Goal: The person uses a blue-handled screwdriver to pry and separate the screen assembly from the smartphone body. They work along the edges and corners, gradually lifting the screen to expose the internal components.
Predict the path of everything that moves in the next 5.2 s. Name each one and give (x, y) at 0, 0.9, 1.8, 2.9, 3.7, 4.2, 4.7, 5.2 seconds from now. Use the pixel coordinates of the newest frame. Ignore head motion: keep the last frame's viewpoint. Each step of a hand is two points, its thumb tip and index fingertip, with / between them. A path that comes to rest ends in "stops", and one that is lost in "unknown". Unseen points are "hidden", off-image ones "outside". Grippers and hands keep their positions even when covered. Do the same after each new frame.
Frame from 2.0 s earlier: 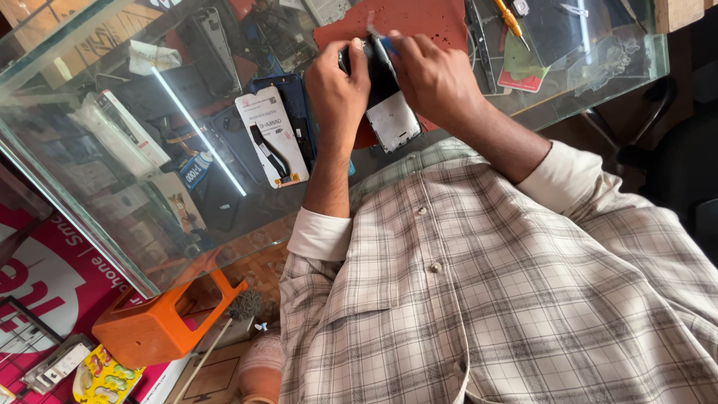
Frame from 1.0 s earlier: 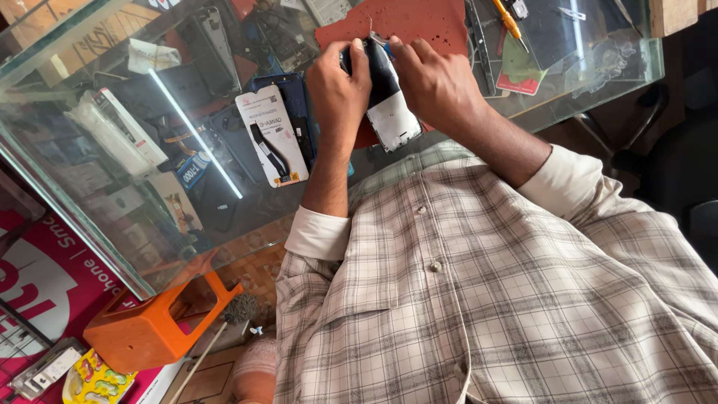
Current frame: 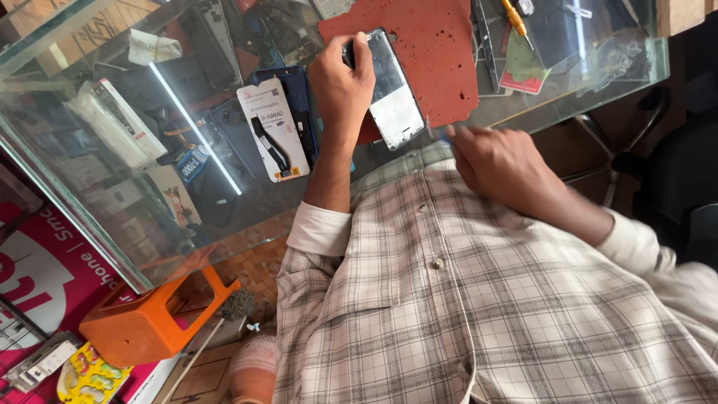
black and white smartphone frame: (387, 89) (361, 57) (330, 32) (337, 57) (354, 64) (357, 61) (361, 59) (358, 64)
blue-handled pry tool with brush end: (451, 134) (412, 120) (453, 105) (466, 95) (423, 129) (412, 111) (393, 67) (373, 20)
left hand: (360, 32)/(358, 39) (324, 42)/(320, 37) (298, 61)/(292, 53) (358, 95)/(324, 71) (372, 92)/(349, 75) (374, 90)/(352, 69) (379, 92)/(353, 67) (376, 92)/(349, 63)
right hand: (452, 136)/(451, 121) (421, 112)/(417, 89) (440, 111)/(440, 94) (455, 98)/(456, 83) (429, 134)/(416, 114) (414, 127)/(403, 93) (385, 48)/(373, 14) (394, 49)/(381, 15)

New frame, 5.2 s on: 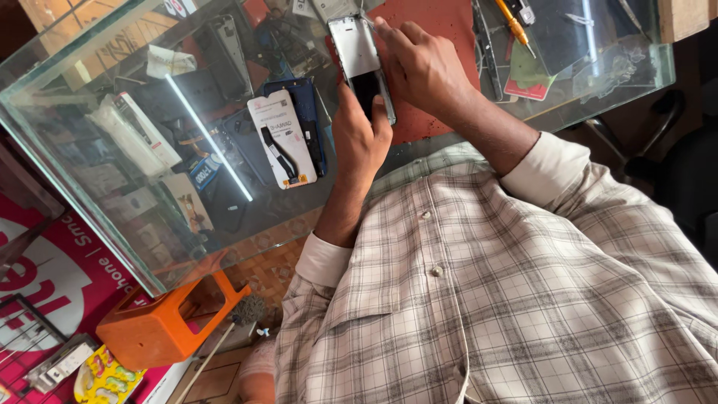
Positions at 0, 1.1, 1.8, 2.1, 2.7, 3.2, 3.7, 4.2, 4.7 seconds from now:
blue-handled pry tool with brush end: (375, 27) (380, 33) (461, 99) stops
dark metal tweezers: (488, 56) (488, 56) (488, 56) (493, 43) (427, 127) (423, 123) (414, 114) (408, 104) (411, 101)
left hand: (379, 97)/(352, 69) (379, 95)/(355, 71) (385, 98)/(353, 71) (388, 107)/(350, 69) stops
right hand: (396, 54)/(383, 22) (397, 59)/(389, 27) (500, 61)/(506, 53) (497, 53)/(503, 44) (436, 132)/(423, 111) (433, 137)/(421, 112) (423, 137)/(417, 118) (424, 142)/(415, 110) (427, 137)/(419, 105)

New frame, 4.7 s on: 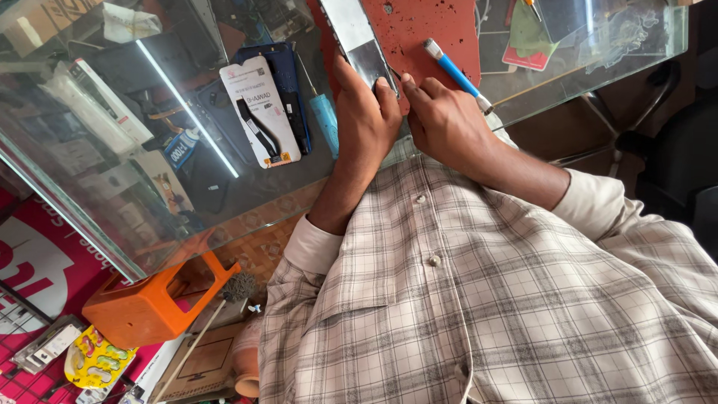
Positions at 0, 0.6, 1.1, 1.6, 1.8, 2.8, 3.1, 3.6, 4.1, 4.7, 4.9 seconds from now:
dark metal tweezers: (398, 77) (404, 87) (391, 54) (377, 22) (370, 1) (371, 8) hidden hidden hidden hidden hidden
left hand: (381, 81)/(344, 44) (381, 80)/(344, 45) (382, 82)/(340, 38) (380, 83)/(339, 41) (381, 82)/(340, 36) (380, 82)/(340, 40) (382, 83)/(340, 37) stops
right hand: (418, 117)/(409, 82) (420, 124)/(412, 91) (397, 78)/(392, 37) (394, 60)/(392, 26) (392, 54)/(388, 14) (384, 37)/(379, 1) (379, 36)/outside (380, 31)/outside (379, 33)/outside (379, 29)/outside (377, 22)/outside

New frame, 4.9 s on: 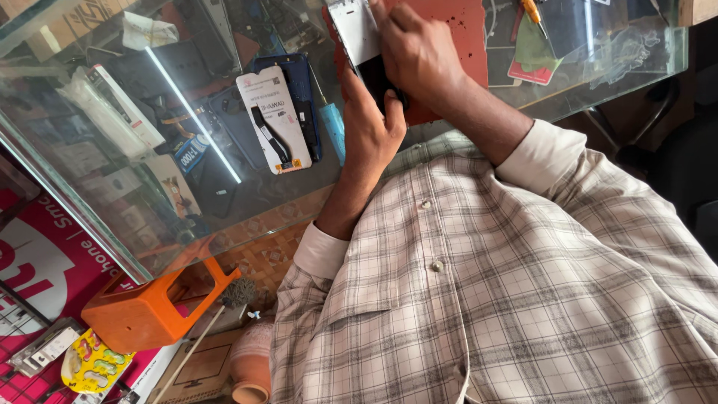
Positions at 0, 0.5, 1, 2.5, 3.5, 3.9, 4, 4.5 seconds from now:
black and white smartphone frame: (366, 56) (368, 57) (369, 58) (375, 117) stops
dark metal tweezers: hidden hidden hidden (434, 114) (429, 108) (427, 98) (430, 109) (432, 110)
left hand: (389, 95)/(347, 50) (389, 96)/(346, 52) (389, 95)/(350, 54) (402, 107)/(383, 89) (404, 105)/(379, 78) stops
right hand: (384, 39)/(375, 3) (391, 42)/(378, 5) (407, 47)/(403, 40) (447, 131)/(449, 121) (439, 135)/(439, 115) (438, 133)/(441, 116) (438, 133)/(440, 113) (436, 135)/(442, 123)

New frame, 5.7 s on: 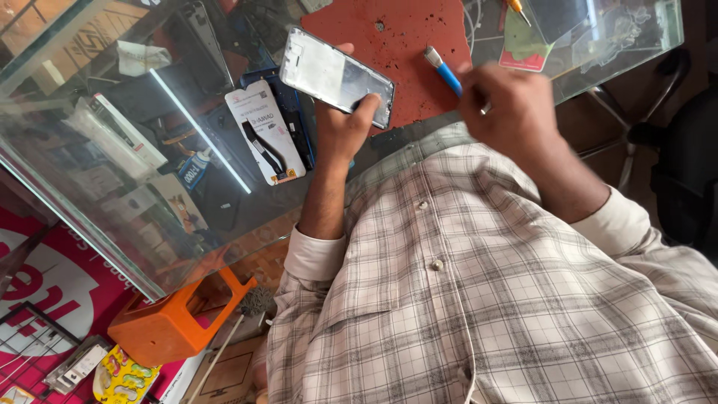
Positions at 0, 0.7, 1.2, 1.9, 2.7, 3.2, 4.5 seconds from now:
black and white smartphone frame: (338, 79) (353, 94) (356, 101) (337, 57) (334, 54) (327, 55) (302, 89)
blue-handled pry tool with brush end: (450, 77) (440, 108) (423, 107) (401, 81) (507, 88) (556, 98) (507, 30)
dark metal tweezers: (480, 103) (525, 3) stops
left hand: (372, 94)/(347, 53) (384, 98)/(348, 66) (386, 101)/(354, 73) (368, 74)/(355, 37) (365, 76)/(359, 61) (359, 75)/(343, 37) (331, 84)/(294, 58)
right hand: (465, 83)/(465, 71) (443, 115)/(440, 93) (428, 128)/(412, 95) (416, 107)/(395, 70) (509, 101)/(509, 76) (578, 118)/(577, 126) (537, 51)/(535, 61)

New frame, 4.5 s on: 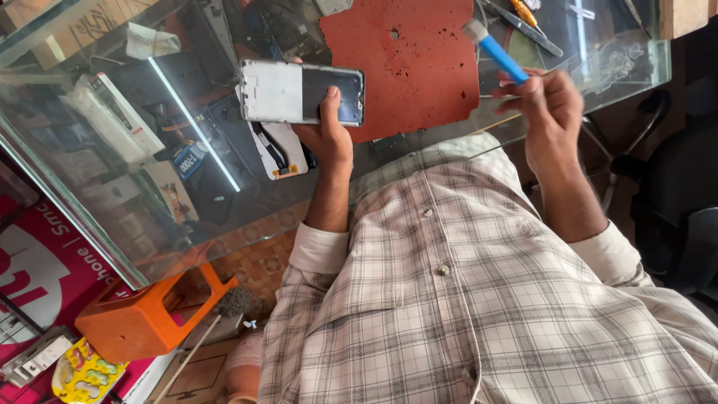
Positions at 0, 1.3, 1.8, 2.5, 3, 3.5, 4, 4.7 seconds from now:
black and white smartphone frame: (302, 93) (196, 187) (213, 169) (280, 133) (336, 88) (343, 95) (343, 95) (333, 68)
blue-handled pry tool with brush end: (503, 59) (429, 144) (584, 126) (445, 51) (429, 107) (405, 100) (405, 109) (400, 98)
red rubber work mat: (402, 63) (417, 88) (603, 105) (389, 65) stops
left hand: (331, 92)/(297, 63) (218, 185)/(201, 154) (242, 171)/(198, 135) (313, 132)/(277, 99) (365, 90)/(342, 70) (373, 96)/(344, 72) (373, 94)/(344, 71) (362, 83)/(359, 84)
right hand: (529, 83)/(525, 91) (468, 136)/(466, 129) (609, 122)/(613, 119) (476, 72)/(482, 76) (430, 120)/(427, 93) (417, 126)/(412, 99) (414, 130)/(411, 99) (415, 126)/(395, 107)

